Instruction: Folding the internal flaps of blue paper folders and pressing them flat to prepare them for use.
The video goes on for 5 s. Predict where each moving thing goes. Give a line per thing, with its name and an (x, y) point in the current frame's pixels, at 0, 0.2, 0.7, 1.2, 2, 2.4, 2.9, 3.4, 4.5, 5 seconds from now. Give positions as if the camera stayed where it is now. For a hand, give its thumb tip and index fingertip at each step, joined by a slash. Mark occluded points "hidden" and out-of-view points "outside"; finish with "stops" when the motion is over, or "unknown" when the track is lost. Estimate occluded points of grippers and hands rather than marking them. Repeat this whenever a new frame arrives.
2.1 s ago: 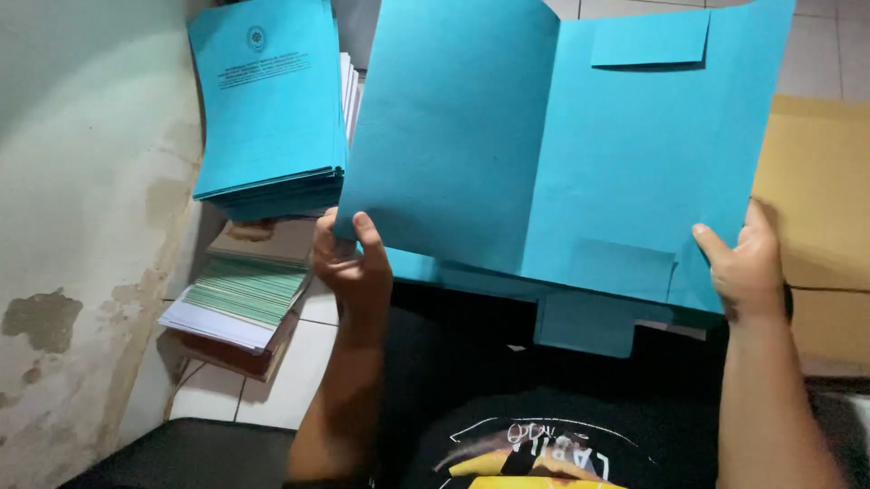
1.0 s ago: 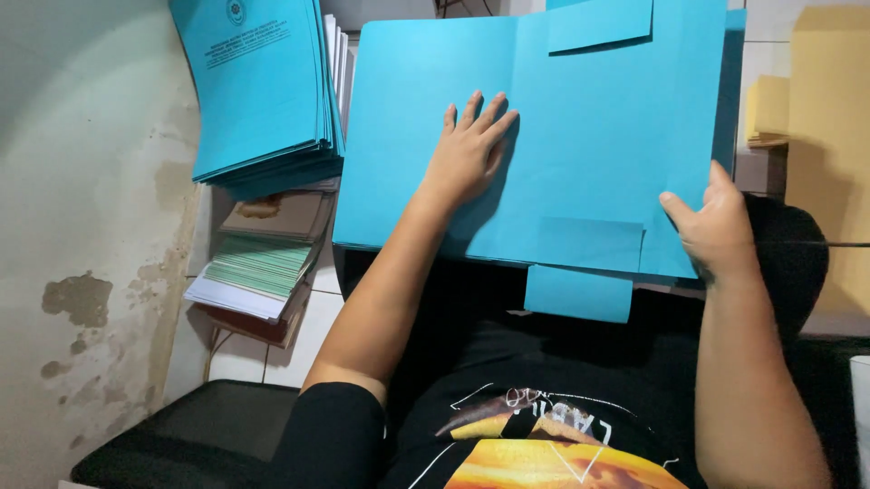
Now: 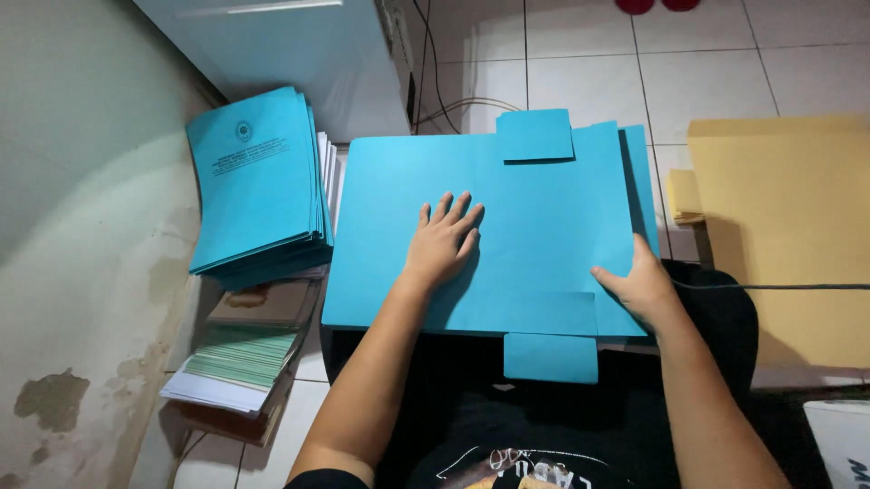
left hand: (475, 233)/(482, 206) (476, 234)/(482, 207) (475, 235)/(481, 207) (473, 231)/(479, 205) (477, 236)/(484, 209) (476, 237)/(480, 210) (475, 236)/(479, 207) (476, 241)/(481, 213) (475, 212)/(460, 185) (474, 214)/(460, 184)
right hand: (592, 269)/(615, 247) (595, 267)/(617, 245) (593, 271)/(617, 252) (647, 261)/(657, 227) (620, 256)/(645, 226) (644, 251)/(642, 234) (624, 253)/(638, 233) (579, 204)/(603, 171) (579, 300)/(589, 225) (493, 369)/(486, 275)

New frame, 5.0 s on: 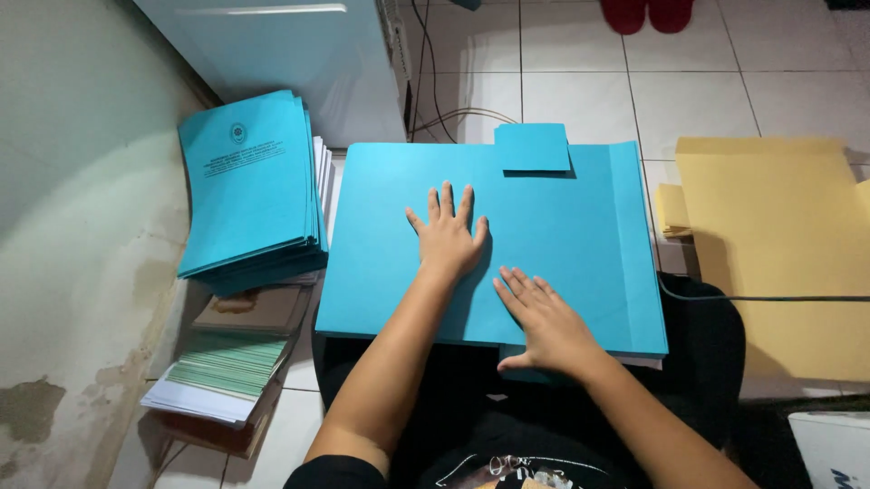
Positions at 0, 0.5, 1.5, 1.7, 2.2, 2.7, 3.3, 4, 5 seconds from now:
left hand: (482, 219)/(467, 189) (483, 220)/(468, 190) (484, 227)/(470, 196) (484, 227)/(470, 196) (482, 217)/(461, 189) (489, 211)/(466, 183) (493, 224)/(475, 186) (490, 225)/(472, 191) (520, 240)/(515, 206)
right hand: (501, 375)/(493, 281) (500, 368)/(499, 286) (497, 190)/(521, 154) (496, 171)/(526, 146) (551, 178)/(582, 150) (559, 305)/(598, 266) (535, 247)/(577, 214) (502, 171)/(525, 148) (572, 222)/(610, 194)

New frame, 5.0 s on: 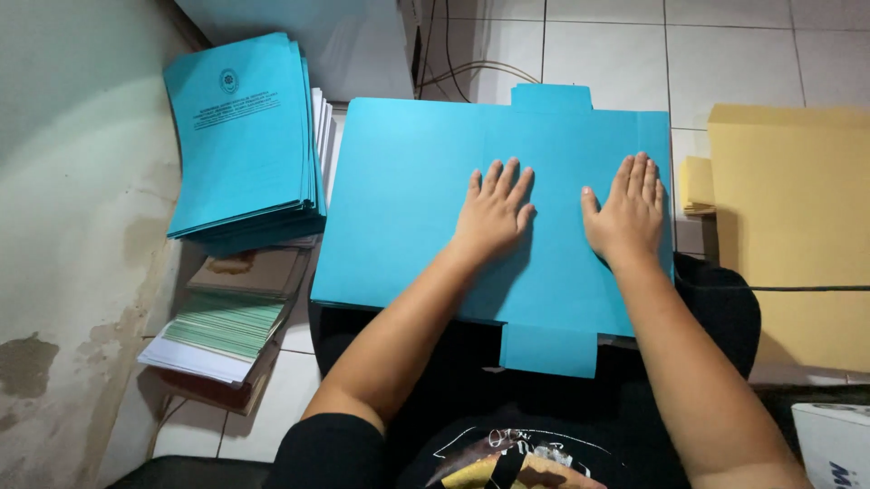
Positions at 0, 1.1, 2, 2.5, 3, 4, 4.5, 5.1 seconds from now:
blue paper folder: (496, 213) (500, 210) (504, 225) (502, 214) (501, 226) (401, 187) stops
blue paper folder: (237, 130) (237, 130) (237, 130) (237, 130) (237, 130) (227, 119) (225, 124) (249, 142)
left hand: (530, 207)/(528, 170) (429, 228)/(411, 194) (476, 288)/(453, 230) (493, 207)/(469, 170) (491, 145)/(482, 120) (309, 190)/(277, 182) (274, 163)/(266, 172) (321, 230)/(322, 192)
right hand: (587, 191)/(631, 162) (587, 183)/(631, 154) (468, 162)/(475, 128) (511, 132)/(498, 116) (518, 143)/(500, 139) (349, 224)/(346, 200) (344, 215)/(349, 201) (372, 172)/(346, 197)

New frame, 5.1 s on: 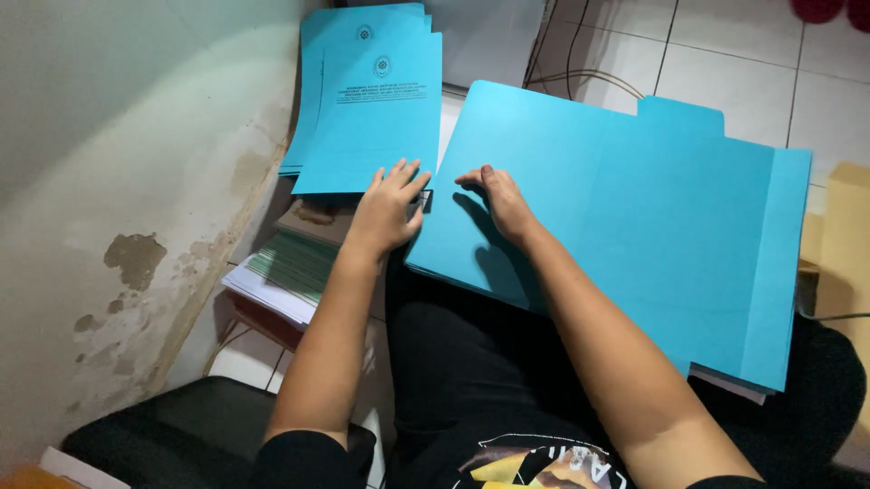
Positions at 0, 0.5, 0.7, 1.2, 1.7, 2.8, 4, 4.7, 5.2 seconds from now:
blue paper folder: (375, 114) (521, 156) (618, 202) (679, 237) (683, 236) (679, 245) (688, 240) (696, 241) (642, 226)
left hand: (418, 208)/(429, 173) (556, 262)/(582, 247) (638, 342)/(662, 321) (561, 229)/(591, 206) (585, 247)/(593, 205) (585, 264)/(592, 206) (585, 264)/(592, 209) (579, 257)/(594, 211) (570, 221)/(589, 202)
right hand: (486, 162)/(451, 181) (612, 140)/(576, 142) (690, 246)/(695, 199) (737, 280)/(761, 248) (744, 281)/(770, 251) (742, 285)/(772, 246) (768, 282)/(773, 263) (821, 273)/(781, 238) (588, 258)/(588, 232)

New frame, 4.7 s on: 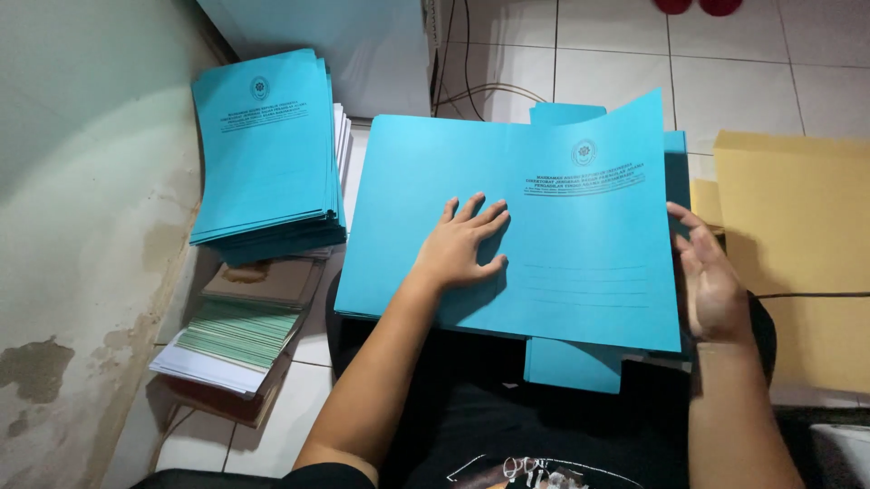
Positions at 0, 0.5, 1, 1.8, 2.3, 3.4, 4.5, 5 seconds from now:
blue paper folder: (587, 228) (539, 222) (500, 226) (498, 222) (501, 224) stops
left hand: (501, 259)/(505, 212) (483, 227)/(497, 205) (478, 214)/(467, 157) (511, 187)/(503, 161) (520, 197)/(503, 163) (525, 190)/(501, 156) stops
right hand: (698, 234)/(663, 207) (506, 260)/(504, 232) (479, 290)/(487, 236) (563, 258)/(595, 227) (612, 234)/(640, 203) (611, 162)/(630, 136) (532, 370)/(522, 283) (531, 263)/(529, 221)

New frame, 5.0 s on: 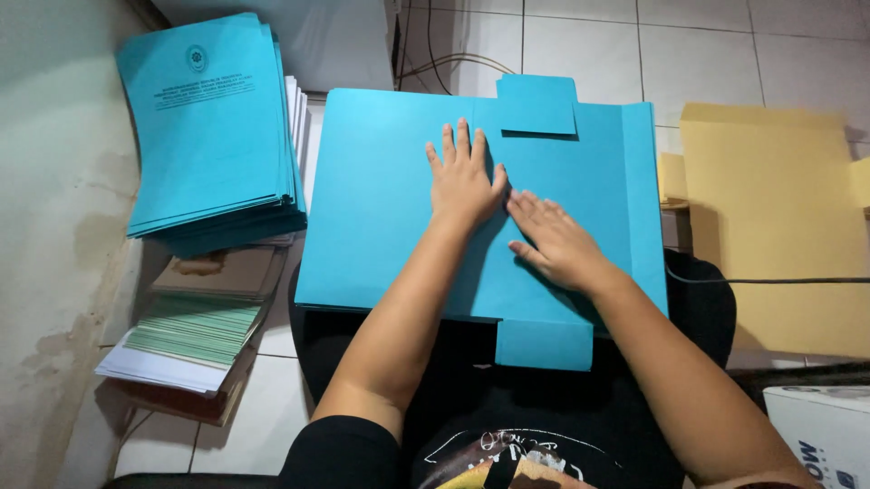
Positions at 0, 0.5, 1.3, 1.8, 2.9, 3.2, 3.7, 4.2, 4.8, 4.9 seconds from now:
blue paper folder: (484, 205) (481, 214) (487, 218) (484, 216) (485, 220) (489, 221) (488, 220) (488, 224) (484, 214) (483, 213)
left hand: (500, 169)/(478, 133) (485, 176)/(476, 145) (487, 169)/(470, 140) (504, 197)/(489, 160) (497, 194)/(484, 157) (479, 243)/(481, 205) (476, 240)/(469, 201) (473, 243)/(465, 205) (500, 144)/(482, 115) (493, 123)/(474, 101)
right hand: (509, 247)/(507, 202) (502, 134)/(514, 103) (565, 123)/(591, 103) (580, 171)/(615, 143) (580, 177)/(616, 147) (582, 175)/(618, 147) (533, 187)/(562, 148) (495, 145)/(518, 109) (556, 161)/(594, 136) (557, 161)/(594, 137)

